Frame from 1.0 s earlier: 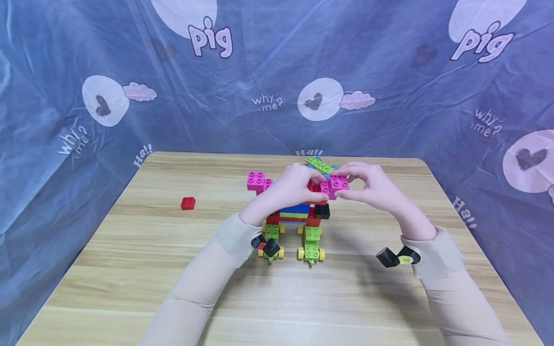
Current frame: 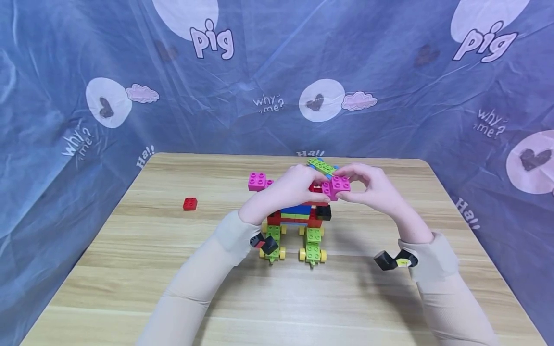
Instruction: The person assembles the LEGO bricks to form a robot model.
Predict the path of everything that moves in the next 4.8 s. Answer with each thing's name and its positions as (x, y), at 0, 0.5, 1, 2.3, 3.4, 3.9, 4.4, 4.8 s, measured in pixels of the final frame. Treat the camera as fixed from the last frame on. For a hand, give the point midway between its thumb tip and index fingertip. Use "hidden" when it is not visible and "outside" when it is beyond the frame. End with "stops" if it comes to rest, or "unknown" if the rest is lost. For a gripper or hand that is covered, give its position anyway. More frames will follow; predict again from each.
red square brick: (190, 204) (190, 204) (190, 204) (190, 204) (188, 203) (191, 202) (203, 182) (218, 163)
left hand: (337, 192) (328, 189) (298, 173) (201, 187) (194, 205) (194, 201) (207, 182) (222, 162)

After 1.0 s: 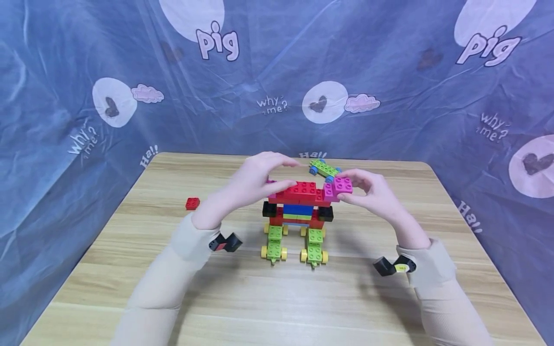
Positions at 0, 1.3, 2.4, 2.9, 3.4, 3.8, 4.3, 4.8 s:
red square brick: (192, 204) (192, 204) (192, 203) (194, 202) (207, 182) (222, 163) (251, 150) (276, 153)
left hand: (302, 174) (204, 187) (197, 205) (197, 201) (210, 182) (226, 162) (257, 149) (281, 151)
right hand: (344, 188) (345, 188) (345, 188) (345, 188) (345, 187) (344, 184) (337, 171) (325, 160)

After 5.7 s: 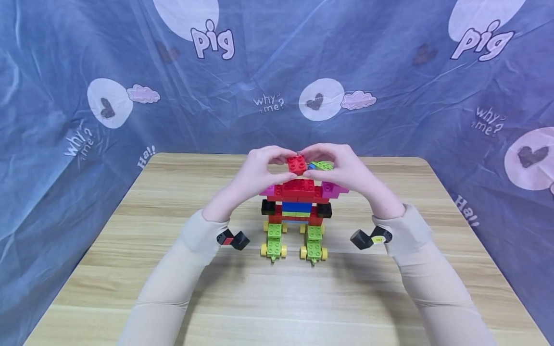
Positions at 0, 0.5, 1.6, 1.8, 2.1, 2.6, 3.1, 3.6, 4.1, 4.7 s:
red square brick: (297, 164) (298, 174) (299, 178) stops
left hand: (302, 165) (304, 172) (302, 177) stops
right hand: (308, 165) (309, 173) (310, 179) stops

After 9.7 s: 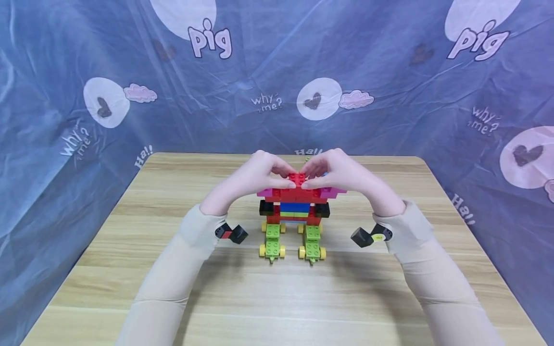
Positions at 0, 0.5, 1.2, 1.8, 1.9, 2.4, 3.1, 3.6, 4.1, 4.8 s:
pink square brick: (339, 190) (339, 190) (339, 190) (336, 181) (335, 181) (327, 181) stops
red square brick: (297, 179) (296, 179) (295, 180) (294, 180) (293, 180) (285, 179) stops
multicolored wheeled brick robot model: (294, 208) (294, 208) (294, 208) (292, 207) (291, 207) (283, 206) stops
left hand: (302, 181) (300, 180) (296, 185) (294, 183) (293, 183) (286, 182) (281, 182) stops
right hand: (307, 181) (308, 181) (329, 188) (327, 189) (326, 189) (317, 188) (314, 188) (319, 181) (341, 170) (336, 180)

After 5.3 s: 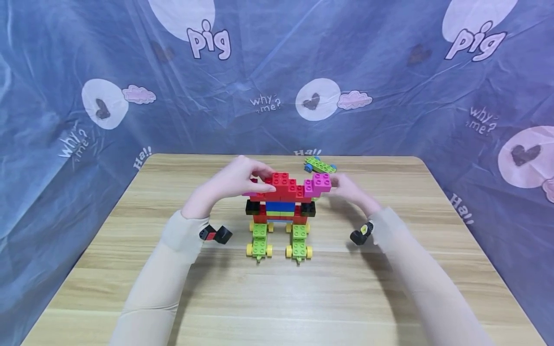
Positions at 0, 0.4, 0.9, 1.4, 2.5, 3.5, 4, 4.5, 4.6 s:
lime green square brick: hidden hidden hidden hidden hidden (320, 147) (291, 156) (283, 167) (282, 168)
left hand: (280, 182) (280, 183) (280, 183) (280, 183) (280, 183) (280, 177) (280, 158) (281, 164) (282, 165)
right hand: (325, 189) (323, 193) (320, 194) (322, 193) (335, 178) (325, 146) (295, 155) (286, 166) (286, 167)

